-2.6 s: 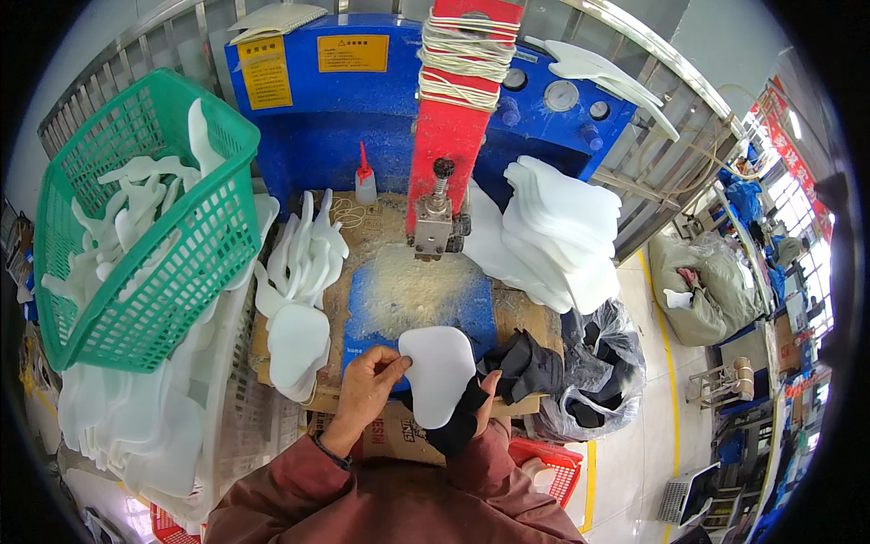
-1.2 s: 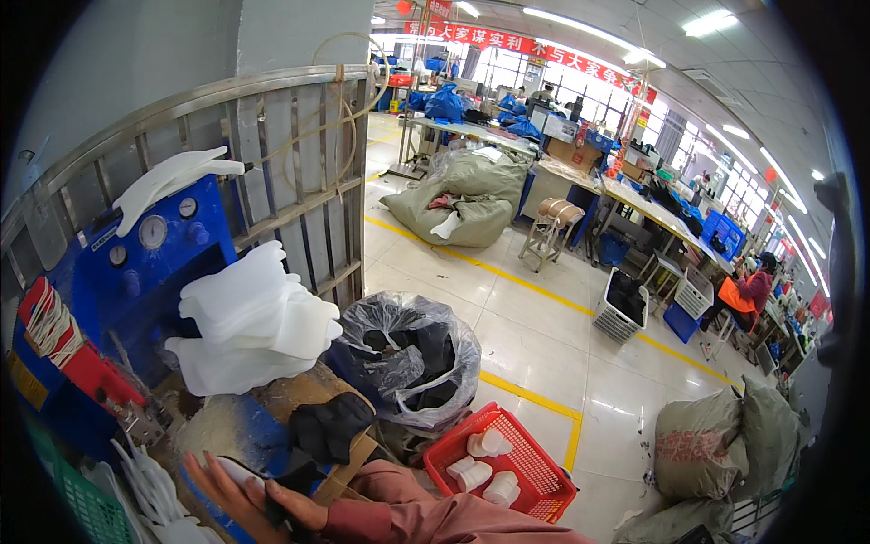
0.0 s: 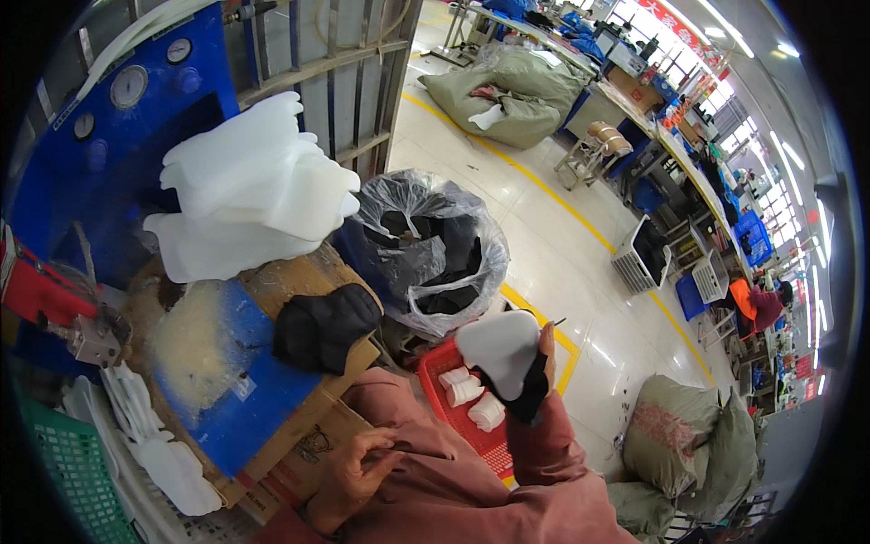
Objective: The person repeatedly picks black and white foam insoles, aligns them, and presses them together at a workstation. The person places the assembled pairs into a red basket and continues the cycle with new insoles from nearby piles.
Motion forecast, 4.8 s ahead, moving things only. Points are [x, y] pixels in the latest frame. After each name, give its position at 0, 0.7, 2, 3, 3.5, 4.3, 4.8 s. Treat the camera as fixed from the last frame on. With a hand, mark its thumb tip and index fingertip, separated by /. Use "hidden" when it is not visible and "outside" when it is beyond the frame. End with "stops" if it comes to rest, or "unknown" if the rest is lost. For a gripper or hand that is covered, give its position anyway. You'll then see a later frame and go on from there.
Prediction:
black fabric insole: [527, 394] hidden [435, 429] stops
black fabric insole: [324, 329] [324, 329] [274, 353] [296, 413] [288, 407] [239, 390] [276, 426]
left hand: [403, 458]/[389, 436] [376, 438]/[376, 426] [256, 422]/[231, 396] [276, 436]/[278, 409] [275, 430]/[267, 407] [235, 438]/[233, 415] [273, 451]/[278, 433]
right hand: [551, 325]/[500, 320] [412, 326]/[407, 305] [325, 385]/[302, 391] [281, 413]/[266, 375] [292, 443]/[275, 418] [288, 400]/[258, 399] [296, 387]/[247, 425]

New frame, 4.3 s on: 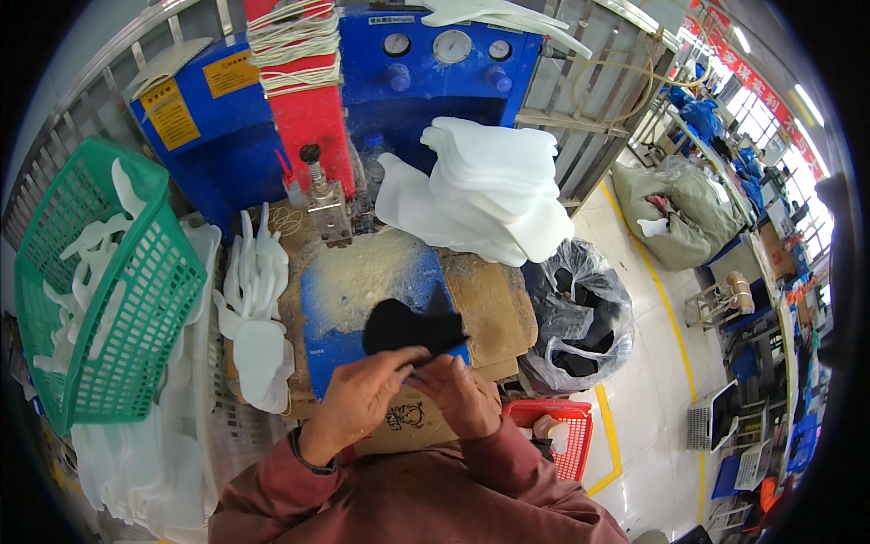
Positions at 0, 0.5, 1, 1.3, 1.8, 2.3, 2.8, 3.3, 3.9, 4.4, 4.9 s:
black fabric insole: [412, 333] [419, 379] [423, 324] [422, 309] [387, 303] [387, 281] [381, 275] [353, 295] [377, 312] [403, 301] [413, 290]
left hand: [408, 367]/[418, 348] [421, 395]/[433, 383] [435, 405]/[439, 370] [441, 376]/[433, 342] [399, 368]/[409, 351] [393, 335]/[401, 318] [389, 326]/[396, 305] [365, 351]/[373, 334] [389, 383]/[398, 362] [399, 378]/[413, 354] [402, 360]/[415, 342]
right hand: [454, 364]/[425, 350] [462, 358]/[400, 364] [470, 284]/[411, 271] [460, 293]/[417, 290] [431, 272]/[373, 259] [433, 241]/[377, 231] [403, 232]/[365, 211] [382, 252]/[327, 255] [409, 276]/[352, 278] [442, 267]/[381, 262] [456, 260]/[394, 247]

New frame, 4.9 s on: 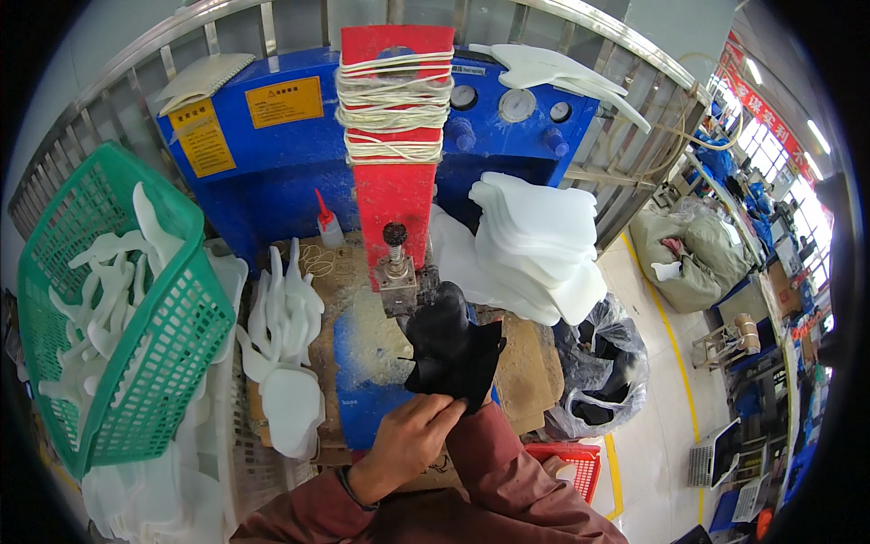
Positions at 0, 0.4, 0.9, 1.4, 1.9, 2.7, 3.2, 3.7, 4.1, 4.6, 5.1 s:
black fabric insole: [451, 347] [403, 343] [424, 355] [452, 357] [466, 363] [445, 408] [439, 412] [452, 426] [448, 424] [441, 418] [451, 423]
white foam insole: [291, 408] [291, 408] [291, 408] [291, 408] [291, 408] [297, 413] [429, 470] [433, 417] [423, 416] [413, 405] [427, 411]
left hand: [446, 420]/[461, 405] [411, 406]/[423, 391] [427, 423]/[441, 408] [437, 430]/[442, 404] [284, 406]/[284, 393] [279, 383]/[279, 374] [382, 432]/[385, 419] [402, 390]/[401, 380] [399, 389]/[395, 376] [399, 412]/[423, 398] [405, 425]/[419, 397]
right hand: [498, 321]/[438, 305] [441, 301]/[385, 307] [462, 317]/[407, 308] [498, 320]/[439, 311] [513, 319]/[466, 313] [483, 375]/[428, 363] [480, 388]/[415, 384] [466, 395]/[417, 391] [462, 398]/[416, 395] [458, 391]/[415, 385] [465, 393]/[415, 388]

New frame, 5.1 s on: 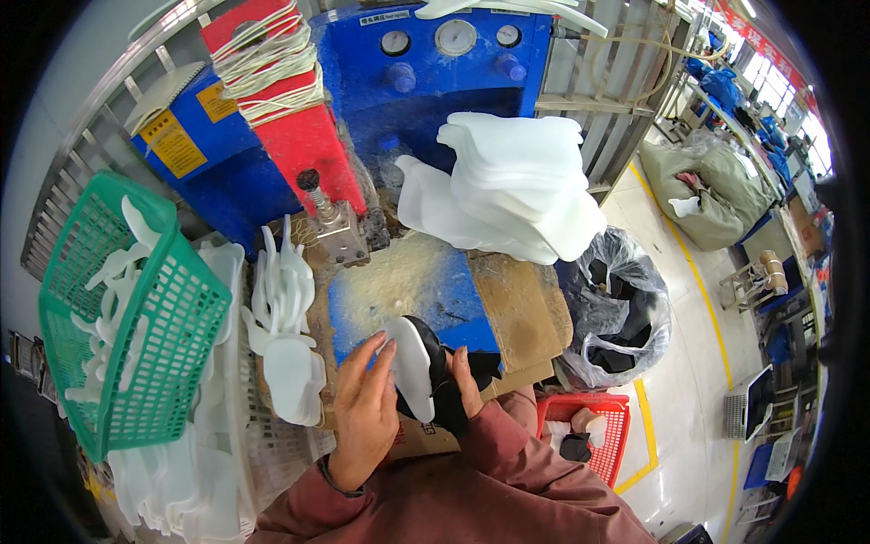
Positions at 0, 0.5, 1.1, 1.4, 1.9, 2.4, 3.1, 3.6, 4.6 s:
black fabric insole: [446, 377] [441, 391] [448, 383] [471, 401] [476, 397] [491, 399] [484, 390] [457, 377] [590, 448]
white foam insole: [409, 364] [399, 357] [394, 342] [428, 356] [428, 363] [442, 358] [438, 354] [409, 325] hidden
left hand: [385, 380]/[395, 349] [401, 379]/[411, 345] [415, 372]/[422, 341] [387, 359]/[382, 346] [404, 362]/[399, 369] [409, 360]/[413, 359] [393, 353]/[374, 326] [442, 390]/[424, 333] [517, 406]/[514, 397]
right hand: [456, 344]/[408, 343] [442, 352]/[403, 347] [433, 365]/[408, 343] [495, 337]/[429, 329] [499, 340]/[438, 333] [514, 333]/[451, 325] [480, 330]/[440, 323] [441, 343]/[417, 336] [609, 408]/[609, 405]

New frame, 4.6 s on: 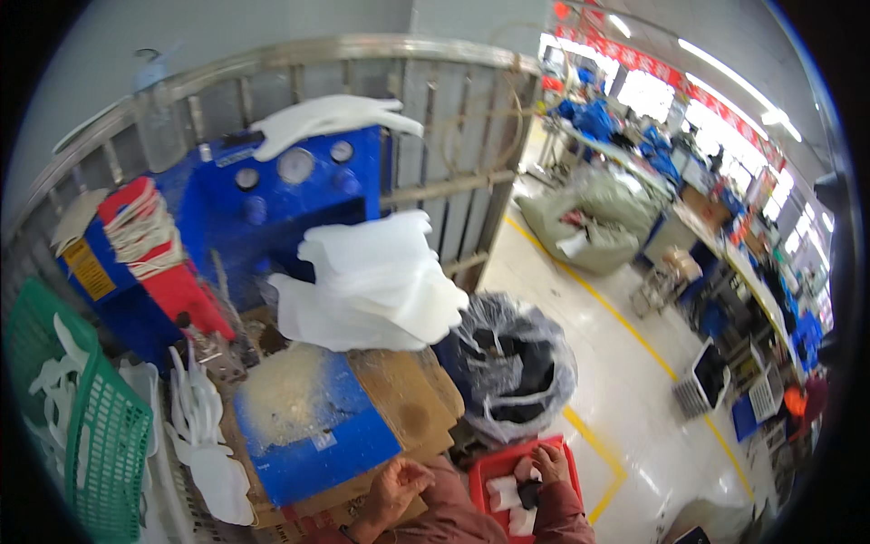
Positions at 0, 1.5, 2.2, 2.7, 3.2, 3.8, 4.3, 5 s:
stack of black fabric insoles: hidden hidden hidden hidden hidden [567, 336] [376, 386] [374, 389]
left hand: [427, 477]/[422, 469] [413, 492]/[408, 494] [425, 478]/[428, 483] [433, 478]/[435, 482] [425, 489]/[427, 491] [428, 501]/[432, 499] [411, 503]/[414, 501] [400, 499]/[404, 494]
right hand: [537, 452]/[538, 449] [497, 374]/[496, 359] [492, 406]/[490, 387] [498, 442]/[483, 404] [495, 416]/[489, 414] [565, 341]/[563, 325] [406, 380]/[389, 347] [415, 404]/[411, 366]

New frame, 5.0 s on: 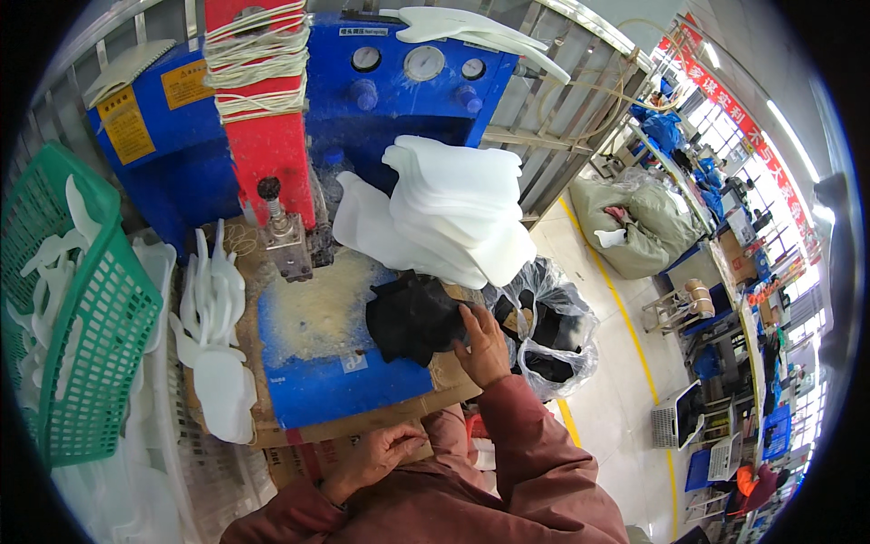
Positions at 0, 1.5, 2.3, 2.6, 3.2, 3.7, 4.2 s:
stack of black fabric insoles: [413, 318] [444, 307] [461, 338] [448, 363] [442, 324] [458, 317] [458, 317]
black fabric insole: hidden hidden hidden [412, 420] [392, 396] [379, 353] [380, 368]
left hand: [421, 441]/[423, 437] [428, 447]/[431, 441] [384, 422]/[403, 404] [356, 413]/[396, 392] [339, 403]/[352, 377] [369, 413]/[375, 393] [394, 434]/[400, 416]
right hand: [453, 344]/[462, 305] [463, 332]/[472, 303] [487, 334]/[475, 317] [437, 353]/[414, 352] [441, 308]/[426, 304] [405, 376]/[376, 359] [440, 350]/[374, 341]

